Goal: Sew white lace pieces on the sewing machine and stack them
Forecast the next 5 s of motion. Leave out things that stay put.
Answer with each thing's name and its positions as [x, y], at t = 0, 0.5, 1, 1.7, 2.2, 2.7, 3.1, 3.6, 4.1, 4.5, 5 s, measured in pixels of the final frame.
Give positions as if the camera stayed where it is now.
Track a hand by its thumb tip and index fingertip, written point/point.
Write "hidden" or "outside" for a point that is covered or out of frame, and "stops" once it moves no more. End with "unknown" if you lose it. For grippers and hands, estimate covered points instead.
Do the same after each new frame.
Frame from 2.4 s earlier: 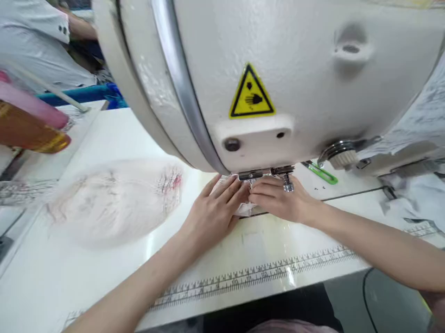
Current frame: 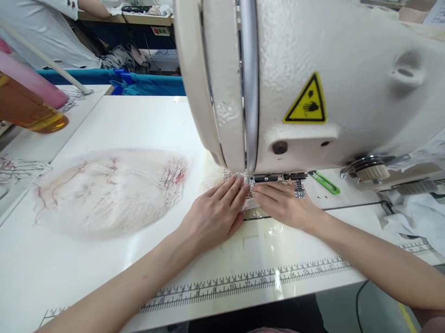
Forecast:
white lace piece: [243, 185] [244, 187] [240, 181] [232, 175] [233, 182] [230, 176] [232, 175] [234, 174] [237, 177] stops
left hand: [243, 207]/[249, 188] [247, 210]/[252, 190] [247, 203]/[253, 186] [237, 199]/[244, 193] [235, 206]/[237, 209] [243, 210]/[250, 197] [238, 212]/[251, 190] [237, 211]/[251, 189] [244, 210]/[250, 187] [246, 208]/[250, 185] [247, 206]/[252, 184]
right hand: [265, 197]/[254, 199] [264, 194]/[261, 193] [266, 189]/[258, 187] [267, 192]/[253, 196] [256, 210]/[250, 209] [253, 216]/[248, 220] [250, 216]/[247, 220] [252, 216]/[247, 220] [261, 207]/[252, 214] [266, 200]/[258, 208] [265, 195]/[262, 201]

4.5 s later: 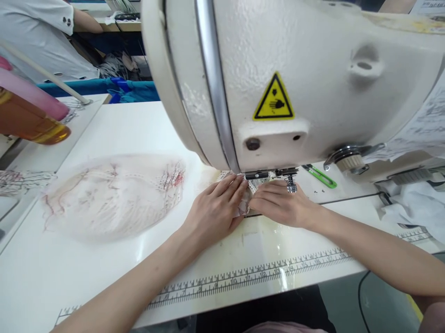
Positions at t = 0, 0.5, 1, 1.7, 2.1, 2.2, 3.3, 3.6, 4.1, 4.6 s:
white lace piece: [238, 178] [234, 178] [228, 179] [220, 174] [218, 172] [218, 171] [218, 172] [216, 172] stops
left hand: [243, 206]/[246, 183] [244, 204]/[248, 182] [245, 205]/[251, 196] [239, 197]/[242, 191] [237, 195]/[243, 185] [238, 196]/[244, 184] [237, 197]/[247, 184] [236, 197]/[247, 183] [241, 196]/[246, 181] [241, 194]/[244, 178]
right hand: [262, 198]/[255, 205] [261, 193]/[259, 199] [262, 195]/[256, 199] [259, 195]/[247, 201] [259, 190]/[250, 194] [259, 189]/[248, 191] [255, 193]/[250, 185] [254, 197]/[249, 186] [253, 197]/[248, 182] [254, 196]/[251, 180]

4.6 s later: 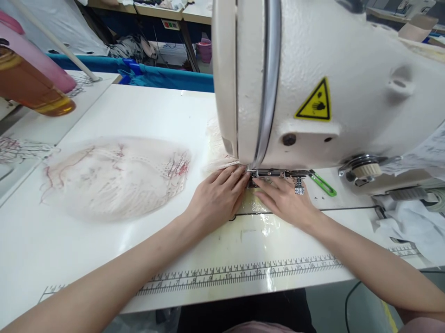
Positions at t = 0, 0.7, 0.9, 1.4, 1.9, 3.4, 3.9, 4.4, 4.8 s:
white lace piece: [117, 178] [117, 178] [134, 170] [137, 180] [120, 227] [244, 222] [244, 219] [238, 201] [242, 193]
left hand: [245, 190]/[249, 176] [187, 179]/[183, 176] [145, 187]/[151, 190] [105, 181]/[109, 184] [132, 195]/[141, 177] [249, 205]/[258, 185] [250, 204]/[258, 186] [231, 259]/[245, 252] [253, 226]/[248, 213]
right hand: [257, 194]/[255, 179] [267, 188]/[263, 183] [265, 187]/[263, 180] [265, 187]/[264, 181] [266, 183]/[263, 179] [266, 189]/[252, 182] [272, 187]/[259, 184] [271, 203]/[262, 210] [263, 212]/[264, 212]

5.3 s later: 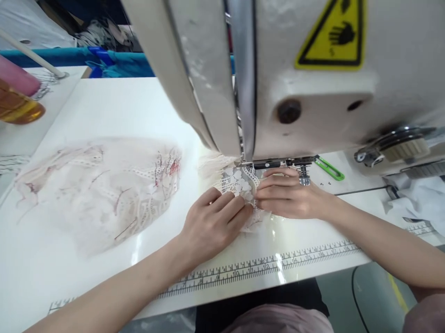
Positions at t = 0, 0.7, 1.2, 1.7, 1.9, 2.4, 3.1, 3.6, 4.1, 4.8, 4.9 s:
white lace piece: [240, 189] [240, 183] [236, 180] [236, 179] [234, 177] [233, 173] [232, 171] [228, 169] [228, 170] [224, 166] [223, 165]
left hand: [246, 208]/[249, 210] [244, 212]/[253, 201] [248, 208]/[258, 195] [248, 207]/[256, 200] [239, 204]/[246, 201] [227, 198]/[242, 189] [245, 197]/[252, 178] [248, 195]/[255, 179] [247, 194]/[250, 191] [237, 191]/[251, 177] [236, 191]/[252, 174]
right hand: [263, 206]/[263, 207] [261, 202]/[256, 204] [270, 189]/[265, 194] [266, 193]/[260, 196] [260, 199]/[252, 201] [257, 196]/[247, 200] [266, 184]/[256, 186] [267, 180]/[264, 183] [267, 180]/[256, 184] [256, 188]/[246, 193] [258, 189]/[246, 196]

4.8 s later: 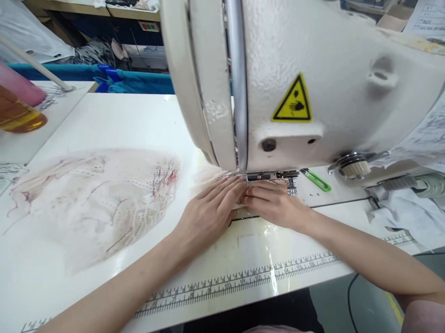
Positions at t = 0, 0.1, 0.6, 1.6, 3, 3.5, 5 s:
left hand: [233, 201]/[246, 188] [232, 201]/[247, 185] [231, 201]/[243, 186] [243, 203]/[247, 186] [237, 200]/[242, 192] stops
right hand: [251, 199]/[241, 204] [252, 199]/[241, 206] [251, 201]/[240, 206] [259, 193]/[252, 194] [255, 194]/[247, 198] [256, 194]/[244, 198] [256, 194]/[248, 186]

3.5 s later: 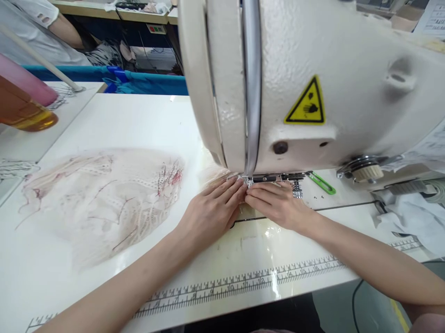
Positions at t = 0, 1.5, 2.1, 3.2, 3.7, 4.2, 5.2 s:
white lace piece: [222, 175] [224, 174] [220, 171] hidden [227, 162] stops
white lace piece: [108, 206] [108, 206] [108, 206] [108, 206] [110, 206] hidden [250, 234]
right hand: [260, 195]/[248, 199] [259, 195]/[252, 187] [253, 200]/[248, 187] [267, 193]/[259, 180] [266, 194]/[260, 184] [264, 191]/[259, 182] [272, 190]/[257, 192]

